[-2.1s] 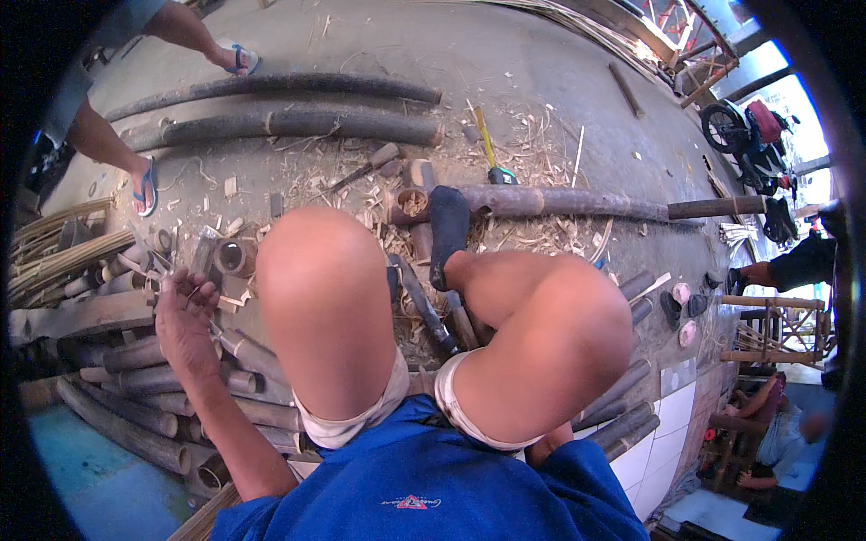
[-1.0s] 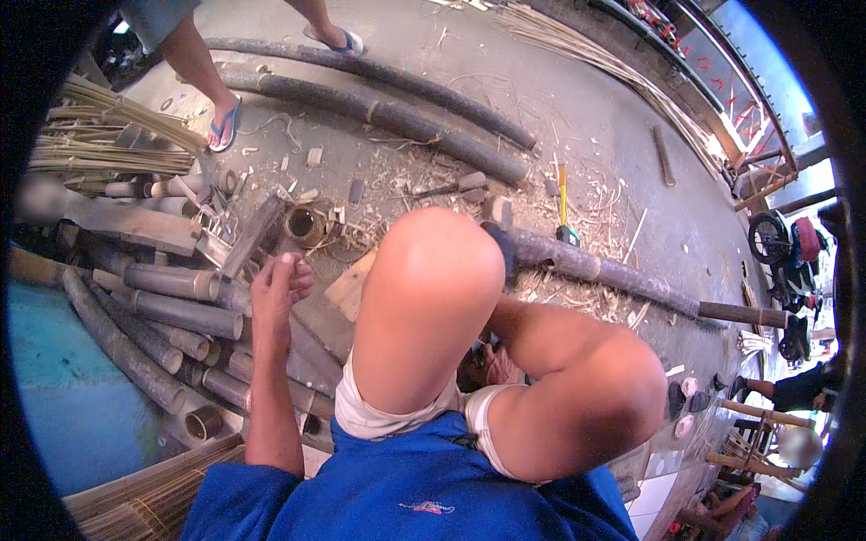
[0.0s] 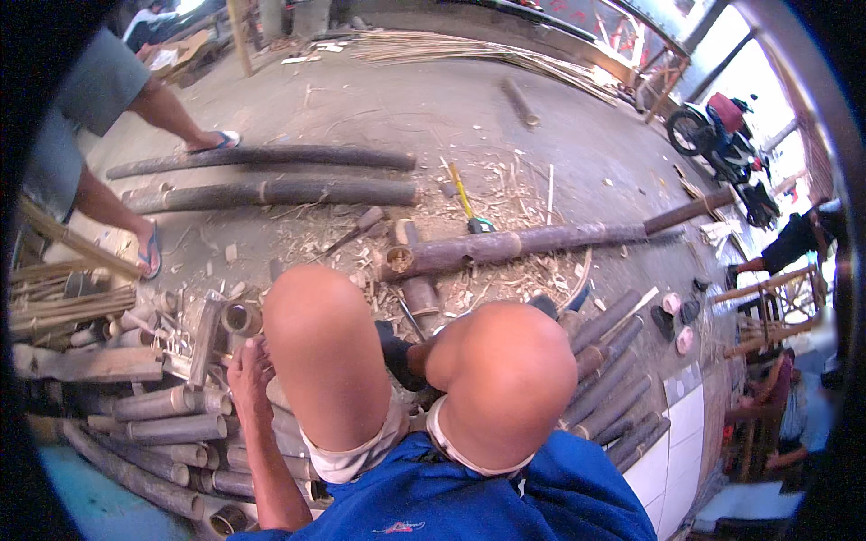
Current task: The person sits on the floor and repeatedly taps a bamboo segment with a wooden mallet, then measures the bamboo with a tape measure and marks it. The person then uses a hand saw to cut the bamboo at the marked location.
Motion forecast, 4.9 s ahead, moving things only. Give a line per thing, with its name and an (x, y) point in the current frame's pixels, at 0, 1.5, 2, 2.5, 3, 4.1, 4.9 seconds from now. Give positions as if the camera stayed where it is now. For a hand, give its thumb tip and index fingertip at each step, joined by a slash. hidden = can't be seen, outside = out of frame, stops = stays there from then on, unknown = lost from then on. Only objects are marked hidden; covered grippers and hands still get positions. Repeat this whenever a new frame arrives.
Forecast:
long notched bamboo pole: (517, 245) (518, 226) (521, 220) (471, 219) (470, 219) (441, 217) (402, 220)
short dark bamboo segment: (689, 211) (689, 211) (659, 171) (618, 149) (610, 152) (603, 165) (604, 168)
green and black tape measure: (480, 226) (480, 226) (480, 226) (480, 226) (473, 234) (476, 288) (467, 274)
dark narrow hand saw: hidden (594, 354) (577, 225) (577, 225) hidden hidden hidden
left hand: (249, 341)/(262, 342) (404, 291)/(410, 247) (374, 292)/(388, 248) (293, 295)/(306, 252) (291, 292)/(306, 250) (310, 291)/(313, 245) (316, 277)/(303, 271)
right hand: (431, 350)/(464, 355) (586, 407)/(590, 410) (410, 330)/(433, 297) (450, 235)/(462, 232) (470, 237)/(478, 230) (473, 284)/(473, 273) (467, 288)/(451, 262)

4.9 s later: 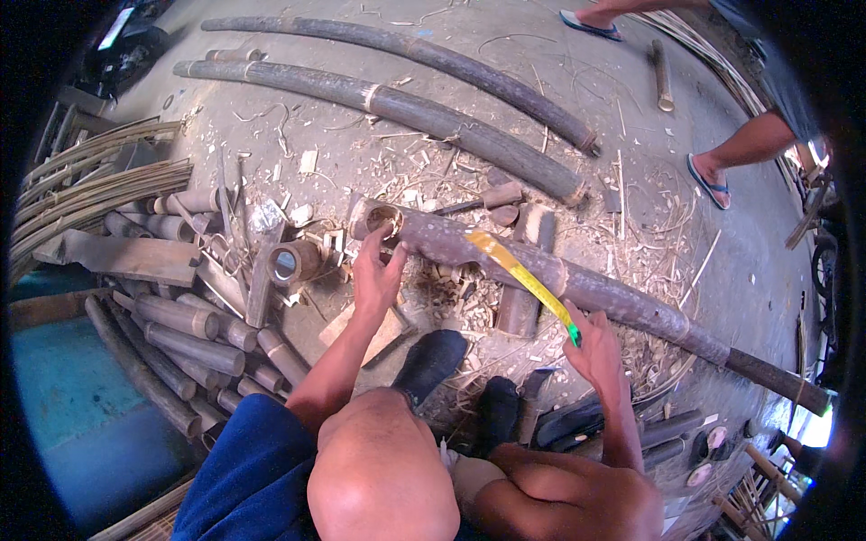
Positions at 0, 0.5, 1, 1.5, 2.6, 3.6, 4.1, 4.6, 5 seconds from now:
long notched bamboo pole: (548, 272) (584, 288) (591, 290) (595, 292) (580, 287) (564, 280) stops
green and black tape measure: (579, 338) (537, 279) (552, 274) (556, 274) (617, 334) (621, 366) stops
curved knife with wooden handle: (530, 403) (530, 403) (530, 403) (530, 403) (530, 403) (541, 337) (510, 301) (513, 307) (501, 342)
left hand: (403, 247)/(390, 228) (398, 224)/(396, 220) (399, 222)/(398, 227) (423, 226)/(404, 199) (487, 258)/(477, 214) (497, 261)/(473, 227) (498, 261)/(474, 225) (496, 262)/(471, 230) (498, 269)/(476, 229)
right hand: (569, 347)/(570, 304) (534, 291)/(525, 253) (548, 294)/(527, 263) (548, 284)/(526, 265) (598, 325)/(635, 303) (533, 335)/(537, 335) (501, 295)/(507, 300) (501, 305)/(506, 312) (492, 322)/(500, 328)

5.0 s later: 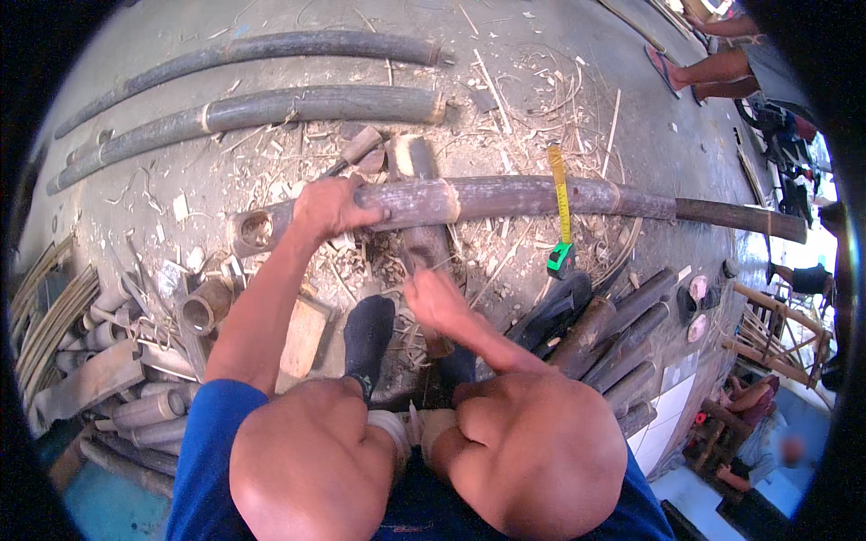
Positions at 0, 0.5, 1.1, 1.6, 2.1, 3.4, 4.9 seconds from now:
long notched bamboo pole: (463, 199) (459, 199) (458, 199) (460, 200) (460, 199) (467, 196) (382, 203)
short dark bamboo segment: (741, 216) (741, 216) (741, 216) (741, 216) (741, 216) (754, 221) (720, 202)
green and black tape measure: (560, 260) (560, 260) (560, 260) (560, 260) (560, 260) (557, 262) (503, 195)
curved knife with wooden handle: (422, 287) (418, 244) (415, 243) (422, 249) (415, 249) (523, 312) (523, 312)
left hand: (386, 218)/(353, 189) (397, 226)/(359, 187) (395, 225)/(356, 188) (392, 208)/(356, 189) (390, 207)/(354, 190) (311, 243)/(310, 185) (384, 196)/(374, 189)
right hand: (404, 272)/(417, 273) (408, 247)/(420, 250) (404, 243)/(418, 246) (414, 251)/(425, 256) (409, 254)/(420, 259) (532, 270)/(560, 243) (509, 205)/(497, 176)

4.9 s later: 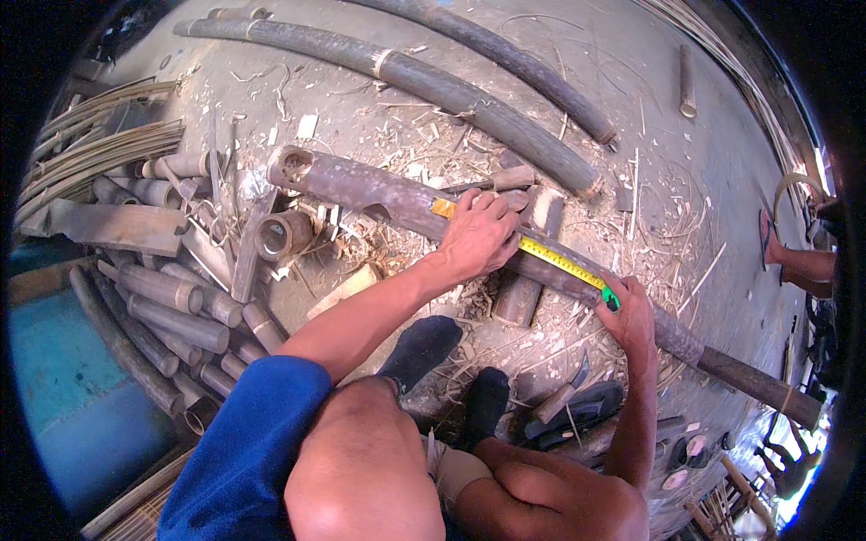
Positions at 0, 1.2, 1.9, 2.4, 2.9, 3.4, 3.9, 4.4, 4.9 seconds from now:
long notched bamboo pole: (507, 243) (531, 261) (534, 260) (540, 261) (544, 264) (546, 263) (562, 268) (535, 255) (525, 251)
green and black tape measure: (613, 298) (608, 282) (594, 276) (593, 277) (594, 278) (593, 279) (629, 348) (624, 386) (624, 386)
curved knife with wooden handle: (559, 396) (559, 396) (559, 396) (559, 396) (559, 396) (559, 396) (559, 396) (578, 381) (573, 364)
left hand: (514, 238)/(508, 227) (502, 233)/(499, 218) (502, 234)/(499, 215) (530, 257)/(526, 226) (531, 253)/(524, 226) (529, 252)/(521, 223) (526, 248)/(530, 198) (534, 256)/(514, 215) (539, 260)/(515, 221)
right hand: (603, 303)/(606, 274) (578, 272)/(599, 282) (575, 268)/(592, 273) (573, 268)/(589, 271) (575, 267)/(585, 270) (573, 267)/(587, 271) (609, 324)/(620, 323) (553, 380)/(579, 374) (554, 358)/(554, 348)

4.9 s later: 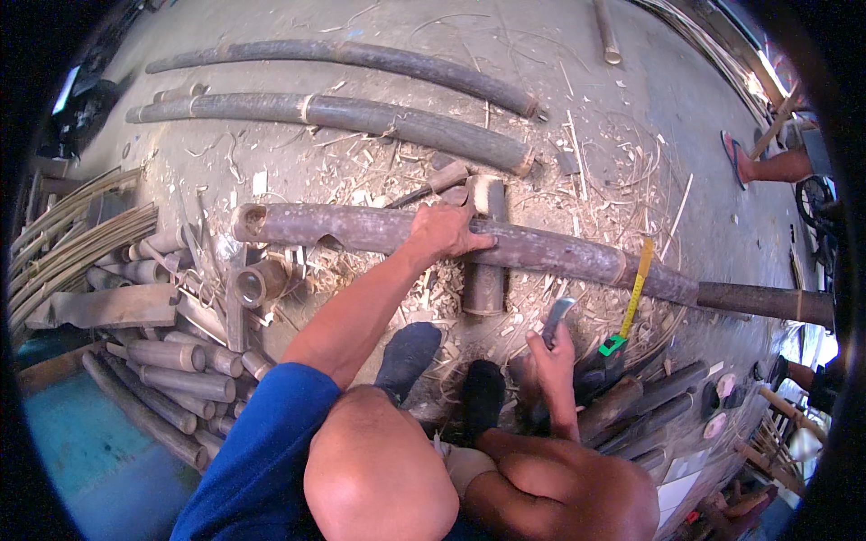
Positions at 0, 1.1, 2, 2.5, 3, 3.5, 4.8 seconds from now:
long notched bamboo pole: (480, 241) (500, 243) stops
curved knife with wooden handle: (551, 335) (509, 303) (510, 279) (510, 276) (510, 278) (512, 276) (508, 319)
left hand: (493, 245)/(465, 216) (488, 243)/(466, 212) (499, 264)/(471, 215) (499, 262)/(471, 214) (498, 262)/(472, 215) (501, 261)/(471, 213) (493, 247)/(470, 213)
right hand: (538, 336)/(536, 326) (499, 283)/(504, 294) (500, 274)/(505, 282) (500, 274)/(508, 275) (502, 274)/(509, 282) (503, 271)/(509, 281) (502, 289)/(507, 299)

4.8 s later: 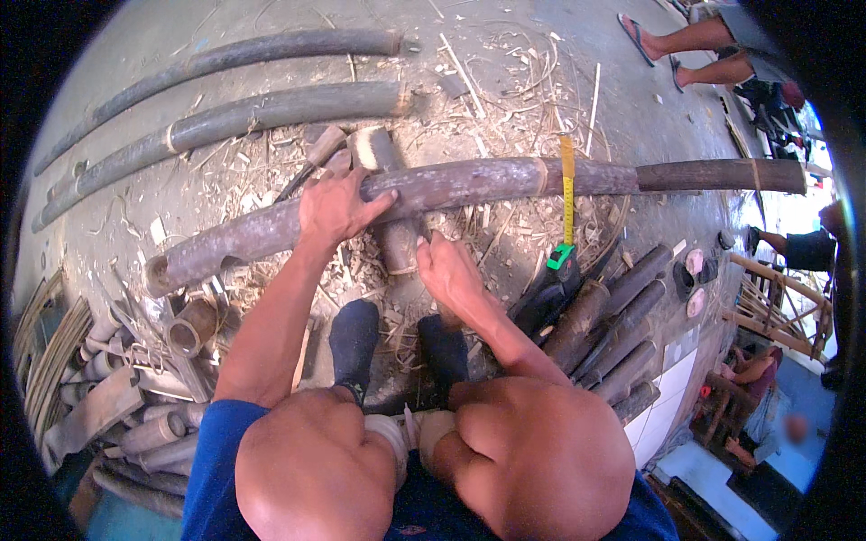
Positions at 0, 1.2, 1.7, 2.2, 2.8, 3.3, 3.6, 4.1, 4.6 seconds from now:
long notched bamboo pole: (399, 191) (344, 187) (280, 211) (301, 208) (310, 205) (302, 206) (305, 207) (380, 195) (414, 193)
short dark bamboo segment: (721, 174) (752, 203) (665, 197) (657, 206) (657, 194) (669, 199) (669, 194) (722, 274) (593, 358)
curved knife with wooden handle: (436, 268) (492, 268) stops
left hand: (395, 199)/(362, 173) (223, 250)/(221, 195) (199, 266)/(191, 216) (318, 238)/(311, 174) (341, 232)/(340, 170) (342, 233)/(341, 164) (343, 232)/(345, 166) stops
right hand: (418, 239)/(430, 247) (707, 212)/(704, 211) (723, 216)/(718, 206) (700, 220)/(721, 214) (716, 244)/(740, 252) (758, 231)/(778, 247) (756, 221)/(776, 232) (763, 249)/(790, 253) (597, 339)/(626, 335)

